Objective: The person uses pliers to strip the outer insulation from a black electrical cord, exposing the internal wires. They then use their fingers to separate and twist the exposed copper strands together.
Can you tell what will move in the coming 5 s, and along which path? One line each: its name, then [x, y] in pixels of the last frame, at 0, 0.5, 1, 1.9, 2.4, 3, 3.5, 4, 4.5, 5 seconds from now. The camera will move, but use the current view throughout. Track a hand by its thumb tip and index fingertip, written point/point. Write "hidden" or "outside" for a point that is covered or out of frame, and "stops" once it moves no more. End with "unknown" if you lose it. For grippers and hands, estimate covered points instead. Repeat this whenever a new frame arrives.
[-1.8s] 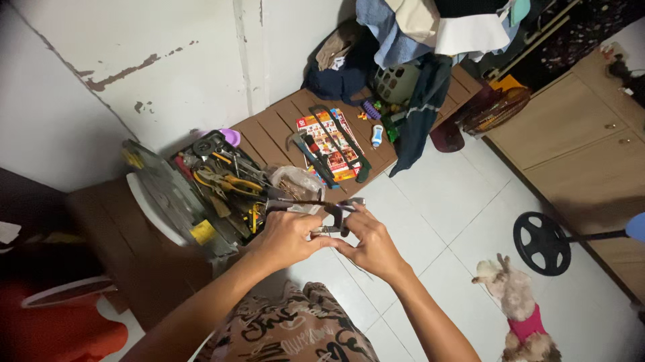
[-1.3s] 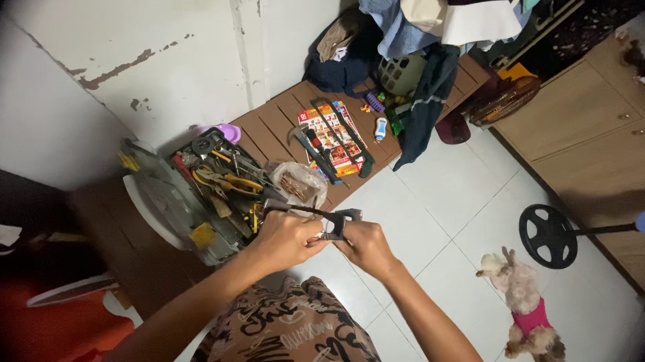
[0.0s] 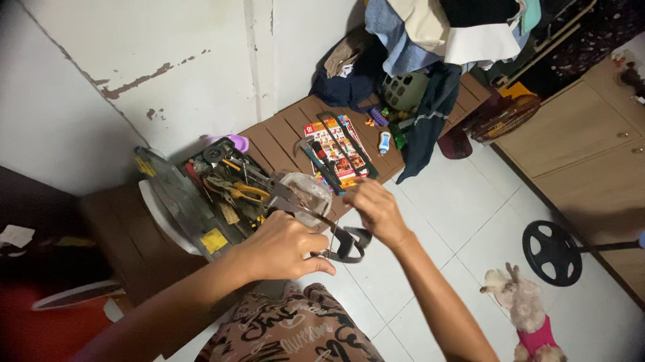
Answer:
dark plastic headband frame: [322, 229] [320, 219] [312, 195] [318, 209] [316, 215] [317, 219] [314, 220] [318, 211] [321, 212] [322, 217]
thin wire: hidden [351, 223] [340, 237] [336, 236] [344, 251] hidden hidden hidden hidden hidden
left hand: [331, 272]/[309, 254] [327, 240]/[320, 231] [319, 216]/[318, 218] [335, 238]/[323, 230] [330, 246]/[313, 237] [330, 255]/[316, 243] [324, 258]/[316, 245] [320, 231]/[325, 222] [319, 231]/[321, 219] [317, 255]/[305, 238]
right hand: [349, 204]/[349, 200] [380, 229]/[368, 223] [344, 251]/[351, 253] [344, 234]/[345, 241] [370, 228]/[368, 224] [338, 239]/[337, 242] [327, 241]/[329, 240] [324, 220]/[318, 228] [322, 225]/[321, 226] [327, 221]/[323, 217]

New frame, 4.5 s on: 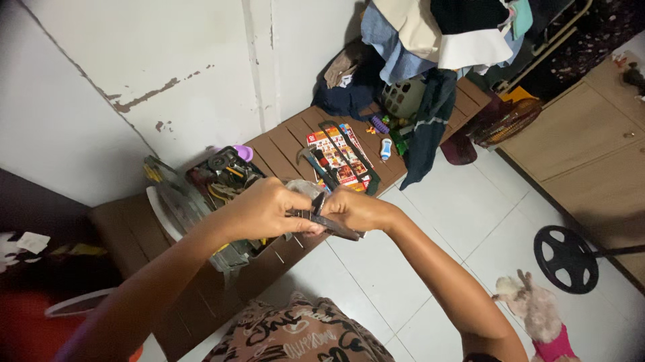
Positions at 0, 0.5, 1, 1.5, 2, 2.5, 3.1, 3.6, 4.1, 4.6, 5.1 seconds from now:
dark plastic headband frame: [315, 214] [315, 218] [308, 211] [299, 191] [311, 210] [314, 216] [296, 212] [291, 214] [293, 220] [286, 202] [306, 248]
thin wire: hidden hidden hidden [333, 215] [325, 239] [320, 233] hidden hidden hidden hidden hidden
left hand: [312, 232]/[314, 220] [311, 255]/[299, 240] [312, 236]/[293, 232] [316, 211]/[306, 210] [309, 221]/[304, 232] [317, 235]/[313, 237] [313, 237]/[285, 232] [310, 255]/[286, 239] [300, 262]/[270, 241] [304, 226]/[286, 226] [309, 238]/[296, 236]
right hand: [318, 228]/[317, 229] [323, 224]/[318, 220] [353, 216]/[341, 213] [335, 224]/[337, 225] [324, 224]/[324, 238] [324, 234]/[323, 245] [336, 224]/[333, 217] [311, 246]/[307, 247] [324, 223]/[315, 216] [334, 225]/[324, 212] [320, 225]/[315, 213]

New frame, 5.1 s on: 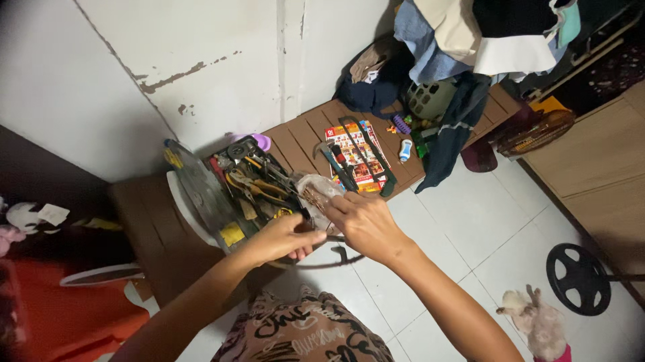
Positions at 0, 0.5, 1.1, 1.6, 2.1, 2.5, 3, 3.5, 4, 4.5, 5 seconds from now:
dark plastic headband frame: [319, 248] [313, 228] [317, 211] [311, 209] [309, 214] [312, 224] [310, 225] [304, 216] [310, 196] [314, 200] [317, 208]
thin wire: hidden hidden [330, 230] [326, 234] [322, 238] [318, 242] [324, 247] [331, 251] [338, 256] [343, 264] [336, 252]
left hand: [322, 239]/[309, 235] [324, 241]/[317, 225] [324, 231]/[313, 222] [327, 235]/[312, 220] [324, 245]/[311, 229] [325, 252]/[312, 235] [324, 258]/[309, 240] [322, 244]/[309, 225] [326, 240]/[313, 224] [327, 247]/[323, 223] [329, 249]/[324, 226]
right hand: [336, 227]/[331, 214] [341, 226]/[337, 218] [335, 229]/[342, 245] [333, 235]/[333, 243] [321, 259]/[331, 226] [329, 247]/[340, 243] [349, 249]/[334, 216] [332, 215]/[334, 215] [354, 227]/[346, 220] [337, 246]/[338, 238] [336, 255]/[337, 241]

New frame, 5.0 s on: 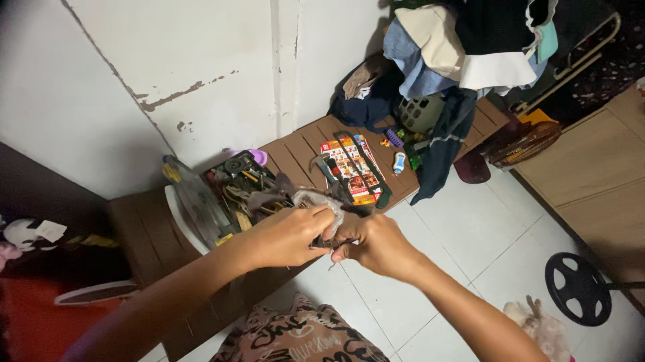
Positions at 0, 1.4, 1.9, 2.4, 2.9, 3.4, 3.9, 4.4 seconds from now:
dark plastic headband frame: [315, 214] [319, 217] [320, 205] [322, 209] [323, 216] [325, 226] [327, 235] [327, 238]
thin wire: [334, 257] [335, 246] [353, 250] [343, 248] [330, 241] [332, 241] [335, 245] [333, 248]
right hand: [334, 260]/[335, 246] [351, 235]/[353, 235] [375, 238]/[357, 228] [342, 260]/[340, 250] [348, 247]/[348, 242] [343, 252]/[344, 228] [343, 260]/[355, 243] [342, 258]/[355, 251]

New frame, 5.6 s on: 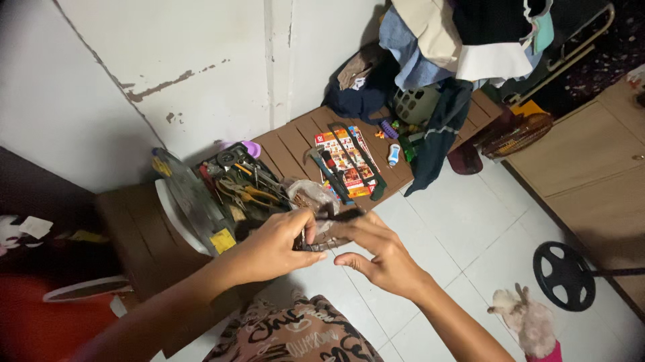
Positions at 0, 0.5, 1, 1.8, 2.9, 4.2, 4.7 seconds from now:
dark plastic headband frame: [317, 231] [319, 235] [322, 236] [305, 223] [317, 242] [317, 248] [305, 243]
thin wire: [321, 246] [324, 249] [325, 251] [324, 261] [326, 251] [314, 237] [317, 240]
left hand: [323, 259]/[304, 238] [328, 261]/[309, 239] [330, 262]/[310, 242] [327, 270]/[315, 248] [323, 264]/[314, 238] [317, 249]/[308, 212] [313, 261]/[301, 224]
right hand: [337, 269]/[336, 236] [335, 255]/[336, 238] [335, 256]/[337, 244] [343, 266]/[335, 260] [346, 255]/[343, 255] [334, 231]/[330, 235] [332, 227]/[331, 234]

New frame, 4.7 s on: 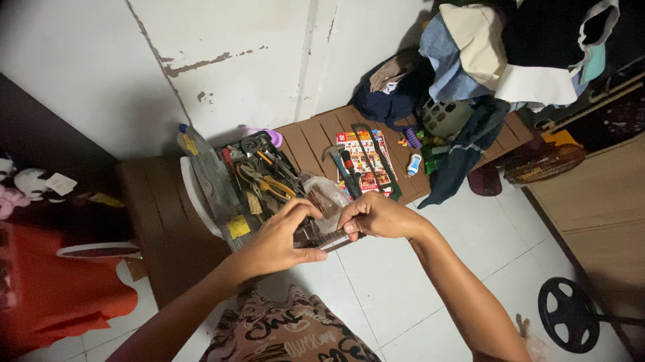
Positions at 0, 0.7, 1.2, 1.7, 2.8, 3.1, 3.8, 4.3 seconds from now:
dark plastic headband frame: [319, 240] [319, 239] [277, 216] [265, 230] [373, 199] [407, 244] [418, 256] [412, 248]
yellow and black pliers: [271, 187] [271, 187] [271, 187] hidden [384, 269] [416, 303] [430, 326] [432, 335]
left hand: [325, 259]/[317, 221] [319, 242]/[311, 222] [266, 209]/[257, 198] [252, 205]/[234, 194] [363, 202]/[368, 189] [401, 235]/[405, 229] [407, 251]/[415, 246] [399, 251]/[410, 245]
right hand: [347, 228]/[344, 235] [331, 217]/[331, 221] [310, 174]/[306, 168] [297, 211]/[292, 191] [373, 303]/[376, 292] [395, 328]/[397, 315] [403, 347]/[407, 335] [414, 356]/[410, 347]

